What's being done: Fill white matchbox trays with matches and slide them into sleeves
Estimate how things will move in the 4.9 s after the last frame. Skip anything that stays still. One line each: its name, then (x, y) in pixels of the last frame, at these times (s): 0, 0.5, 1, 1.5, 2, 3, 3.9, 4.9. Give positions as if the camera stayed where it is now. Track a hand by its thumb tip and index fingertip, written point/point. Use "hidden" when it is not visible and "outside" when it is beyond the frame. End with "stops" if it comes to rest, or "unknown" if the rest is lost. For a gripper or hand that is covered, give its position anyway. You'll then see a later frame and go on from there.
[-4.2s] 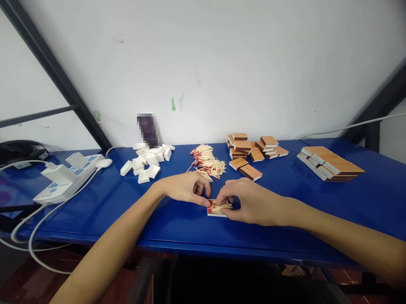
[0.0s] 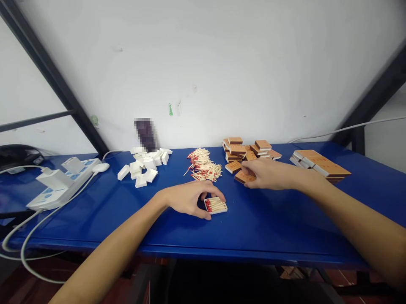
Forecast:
brown matchbox sleeve: (245, 177) (232, 200) (229, 199) (224, 201) (227, 199) (231, 198) (230, 199) (223, 200)
left hand: (212, 223)/(225, 205) (207, 210)/(215, 196) (215, 214)/(221, 192) (217, 213)/(215, 197) (218, 212)/(214, 197) (217, 193)/(201, 200) (216, 189)/(204, 202) (220, 217)/(203, 205)
right hand: (244, 182)/(250, 177) (238, 212)/(231, 198) (237, 208)/(229, 196) (228, 212)/(222, 200) (233, 209)/(227, 196) (237, 209)/(229, 197) (237, 209)/(229, 197) (227, 211)/(221, 199)

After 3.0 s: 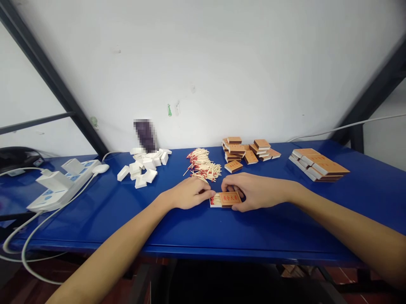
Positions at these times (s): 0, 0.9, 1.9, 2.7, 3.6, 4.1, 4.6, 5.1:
brown matchbox sleeve: (230, 198) (230, 199) (223, 200) (224, 197) (316, 142) (310, 150) stops
left hand: (217, 193)/(201, 200) (215, 189)/(203, 202) (220, 217)/(203, 205) (220, 217)/(204, 206) (221, 203)/(203, 201) (219, 206)/(205, 202) (195, 173)/(187, 179) (156, 182)/(153, 168)
right hand: (236, 209)/(228, 197) (236, 209)/(228, 197) (226, 211)/(221, 199) (228, 203)/(223, 194) (312, 149)/(303, 147) unknown

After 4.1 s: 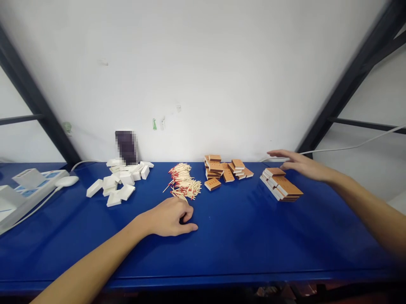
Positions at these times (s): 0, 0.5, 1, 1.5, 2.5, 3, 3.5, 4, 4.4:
empty white matchbox tray: (126, 192) (126, 192) (127, 189) (128, 190) (185, 236) stops
small bunch of red-tipped matches: hidden hidden hidden hidden (187, 202) (190, 209) stops
left hand: (196, 226)/(182, 221) (175, 189)/(167, 195) (133, 198)/(132, 181) (134, 196)/(127, 187) (184, 211)/(180, 210) (171, 185)/(164, 194) (174, 187)/(163, 196) (171, 197)/(171, 202) (168, 191)/(163, 198)

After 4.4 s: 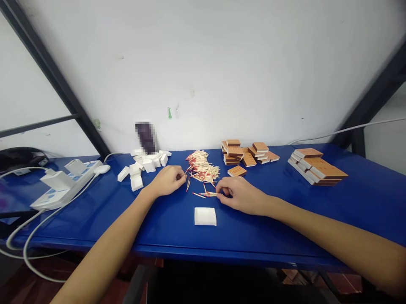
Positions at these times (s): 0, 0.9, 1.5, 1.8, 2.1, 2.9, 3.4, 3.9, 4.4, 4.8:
left hand: (187, 177)/(182, 183) (197, 188)/(196, 191) (199, 191)/(211, 194) (201, 192)/(203, 194) (198, 186)/(198, 187) (206, 191)/(205, 189) (195, 185)/(199, 185) (200, 191)/(204, 183) (205, 193)/(207, 182) (198, 187)/(203, 181)
right hand: (220, 195)/(219, 197) (221, 197)/(220, 200) (220, 197)/(220, 200) (220, 198)/(220, 200) (222, 197)/(223, 199) (215, 188)/(214, 192) (214, 196)/(214, 198) (215, 196)/(213, 196) (214, 197)/(210, 198) (215, 197)/(214, 199)

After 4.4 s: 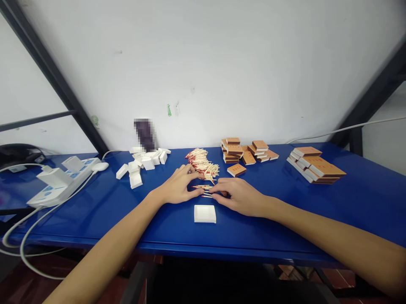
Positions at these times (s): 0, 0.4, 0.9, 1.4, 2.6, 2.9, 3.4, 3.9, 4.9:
left hand: (204, 191)/(206, 180) (197, 185)/(202, 179) (197, 185)/(202, 180) (201, 188)/(203, 180) (202, 189)/(203, 178) (201, 189)/(203, 179) (203, 189)/(204, 180) (201, 185)/(202, 179) (197, 184)/(197, 185)
right hand: (213, 195)/(209, 196) (214, 195)/(213, 197) (218, 193)/(213, 193) (217, 194)/(214, 194) (219, 195)/(215, 196) (223, 193)/(218, 194) (220, 192)/(218, 194) (216, 194)/(215, 194) (218, 190)/(213, 188)

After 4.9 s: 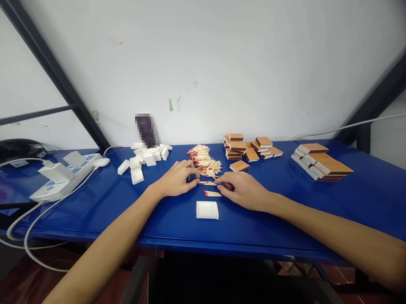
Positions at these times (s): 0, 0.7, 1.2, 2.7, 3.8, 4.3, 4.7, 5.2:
left hand: (199, 181)/(199, 181) (199, 181)/(198, 182) (201, 179)/(198, 181) (203, 182)/(206, 184) (187, 165)/(189, 168) (187, 164)/(188, 161) (188, 168)/(185, 173) (191, 181)/(191, 184)
right hand: (220, 186)/(215, 185) (220, 187)/(212, 184) (218, 186)/(210, 183) (221, 185)/(211, 183) (213, 193)/(211, 191) (216, 197)/(215, 195) (217, 198)/(217, 197) (223, 182)/(217, 181)

